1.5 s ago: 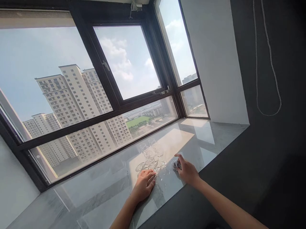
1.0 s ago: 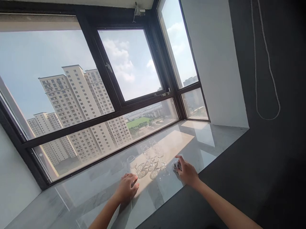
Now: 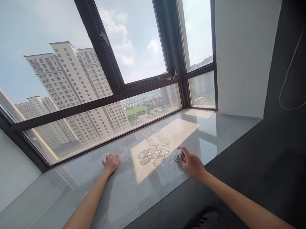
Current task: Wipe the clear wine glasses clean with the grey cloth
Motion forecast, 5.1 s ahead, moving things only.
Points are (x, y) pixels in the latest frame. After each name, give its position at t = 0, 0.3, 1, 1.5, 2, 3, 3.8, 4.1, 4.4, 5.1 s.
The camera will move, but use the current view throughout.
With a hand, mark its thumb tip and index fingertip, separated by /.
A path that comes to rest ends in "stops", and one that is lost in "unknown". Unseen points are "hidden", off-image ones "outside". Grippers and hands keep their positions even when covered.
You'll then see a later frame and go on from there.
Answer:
clear wine glass: (150, 142) (150, 142) (150, 142) (150, 150) (123, 166) (111, 167) stops
clear wine glass: (165, 158) (165, 158) (165, 158) (165, 158) (165, 158) (162, 158) (100, 186) (104, 180) stops
clear wine glass: (162, 145) (162, 145) (162, 145) (162, 145) (162, 145) (162, 145) (162, 145) (162, 145) (162, 145) (135, 157)
left hand: (118, 158)/(119, 158) (116, 163)/(120, 163) (123, 162)/(124, 158) (156, 159)/(156, 151) (132, 175)/(134, 166) (175, 160)/(171, 150) (109, 191)/(110, 179) (119, 193)/(122, 185) (167, 164)/(164, 153) (143, 167)/(142, 160)

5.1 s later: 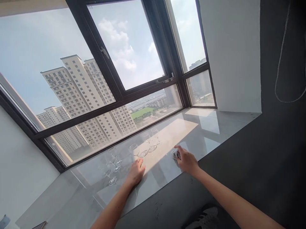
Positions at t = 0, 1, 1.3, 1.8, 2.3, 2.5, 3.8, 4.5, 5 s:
grey cloth: (177, 155) (176, 156) (177, 156) (177, 156) (176, 156) (177, 156) (176, 156) (153, 169) outside
clear wine glass: (135, 156) (124, 155) stops
clear wine glass: (147, 141) (147, 141) (149, 147) (130, 163) (124, 164) stops
clear wine glass: (155, 137) (155, 137) (155, 137) (155, 137) (155, 137) (155, 137) (155, 139) (121, 178) (112, 183)
left hand: (144, 166)/(143, 160) (155, 156)/(152, 148) (156, 155)/(154, 150) (137, 168)/(134, 164) (134, 165)/(129, 162) (133, 164)/(128, 162) (163, 148)/(160, 143) (138, 179)/(134, 171) (129, 179)/(128, 176)
right hand: (179, 156)/(175, 149) (179, 156)/(174, 149) (179, 156)/(174, 149) (180, 156)/(175, 149) (179, 156)/(174, 149) (179, 156)/(174, 149) (180, 157)/(174, 149) (161, 170)/(149, 152) outside

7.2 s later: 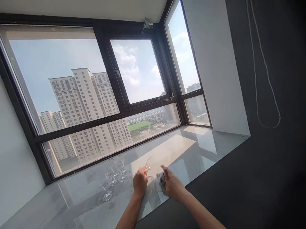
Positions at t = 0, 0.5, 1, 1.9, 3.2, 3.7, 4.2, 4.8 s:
grey cloth: (162, 180) (155, 166) (167, 163) (167, 163) (172, 169) (168, 176) (167, 178) (165, 180)
clear wine glass: (105, 189) (105, 189) (105, 189) (105, 189) (105, 189) (105, 187) (105, 186) (110, 185)
clear wine glass: (149, 166) (155, 169) (160, 165) (160, 164) (168, 151) stops
left hand: (145, 171)/(147, 167) (154, 174)/(159, 175) (153, 173)/(157, 169) (158, 175)/(160, 175) (126, 183)/(120, 178) unknown
right hand: (168, 183)/(161, 167) (162, 170)/(154, 158) (169, 166)/(169, 156) (168, 168)/(168, 157) (176, 173)/(172, 162) (168, 173)/(165, 167) (171, 176)/(169, 164) (166, 180)/(165, 169)

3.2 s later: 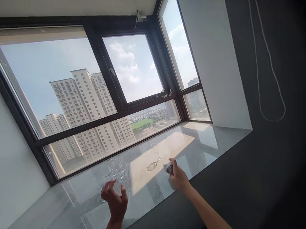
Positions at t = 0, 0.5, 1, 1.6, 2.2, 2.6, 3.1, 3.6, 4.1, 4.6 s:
grey cloth: (169, 169) (164, 177) (164, 178) (162, 180) (159, 182) (159, 174) (168, 167) (165, 172) (171, 166) (167, 169)
clear wine glass: (106, 186) (104, 187) (103, 188) (108, 187) (133, 180) (155, 177) (156, 177) (157, 176) (150, 171) (155, 162)
right hand: (173, 173)/(168, 161) (165, 173)/(162, 167) (168, 176)/(166, 164) (163, 180)/(162, 170) (165, 186)/(159, 169) (166, 179)/(157, 163) (174, 171)/(168, 156) (170, 175)/(165, 158) (176, 170)/(173, 155) (173, 173)/(168, 155)

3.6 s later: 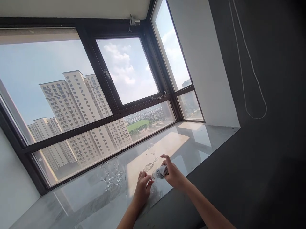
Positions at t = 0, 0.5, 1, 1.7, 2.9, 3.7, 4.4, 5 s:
grey cloth: (161, 172) (167, 165) (163, 169) (163, 170) (139, 205) (154, 178) (158, 178) (170, 160)
clear wine glass: (153, 176) (147, 172) (151, 163) (153, 157) (156, 157) stops
clear wine glass: (117, 175) (117, 175) (117, 175) (117, 175) (112, 173) (148, 182) (149, 180) (157, 165)
left hand: (152, 180)/(154, 181) (151, 176)/(151, 179) (156, 166)/(156, 167) (159, 159)/(158, 158) (118, 178)/(116, 177) (146, 182)/(150, 183) (146, 181)/(148, 181) (160, 169)/(161, 170)
right hand: (166, 174)/(161, 158) (172, 169)/(168, 155) (169, 172)/(164, 155) (168, 173)/(164, 156) (145, 212)/(136, 190) (162, 180)/(151, 165) (165, 179)/(156, 165) (169, 161)/(172, 151)

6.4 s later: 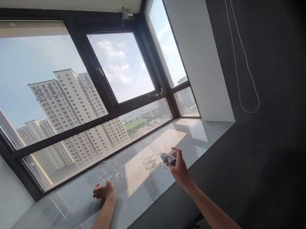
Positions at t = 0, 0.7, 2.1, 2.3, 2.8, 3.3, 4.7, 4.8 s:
grey cloth: (168, 158) (163, 164) (152, 178) (156, 172) (166, 167) (167, 166) (166, 171) (166, 172)
clear wine glass: (104, 181) (104, 177) (145, 177) (144, 175) (140, 161) (143, 155) (144, 151) (144, 151)
clear wine glass: (115, 168) (115, 168) (115, 168) (115, 168) (115, 168) (115, 168) (124, 162) (132, 159)
left hand: (108, 181)/(98, 185) (108, 176)/(106, 174) (142, 180)/(143, 183) (142, 177)/(143, 179) (146, 165)/(145, 167) (147, 157)/(145, 157) (127, 163)/(125, 160) (134, 164)/(132, 159)
right hand: (169, 160)/(171, 150) (165, 167)/(164, 156) (158, 182)/(153, 166) (162, 176)/(156, 162) (172, 172)/(166, 161) (173, 171)/(168, 159) (173, 174)/(166, 161) (171, 175)/(164, 163)

